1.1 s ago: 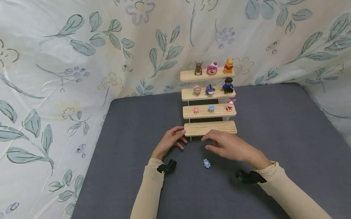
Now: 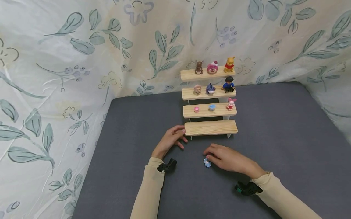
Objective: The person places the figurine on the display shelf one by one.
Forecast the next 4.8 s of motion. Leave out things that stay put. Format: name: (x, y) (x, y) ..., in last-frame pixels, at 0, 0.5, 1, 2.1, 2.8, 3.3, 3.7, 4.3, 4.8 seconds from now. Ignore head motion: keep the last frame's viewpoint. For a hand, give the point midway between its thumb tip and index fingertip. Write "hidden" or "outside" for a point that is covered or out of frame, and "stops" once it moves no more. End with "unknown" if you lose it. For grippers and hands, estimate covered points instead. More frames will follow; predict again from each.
small light blue figurine: (207, 162) (207, 162) (207, 161) (205, 163) (207, 154) (208, 147) (209, 141) (212, 132) (213, 126)
right hand: (206, 157) (206, 163) (208, 164) (205, 165) (208, 156) (211, 148) (208, 141) (211, 133) (212, 127)

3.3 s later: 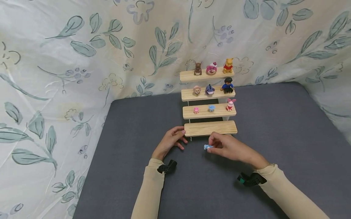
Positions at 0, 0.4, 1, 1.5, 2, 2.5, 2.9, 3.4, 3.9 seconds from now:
small light blue figurine: (208, 147) (208, 142) (211, 133) (213, 127) stops
right hand: (210, 149) (208, 142) (211, 134) (212, 128) stops

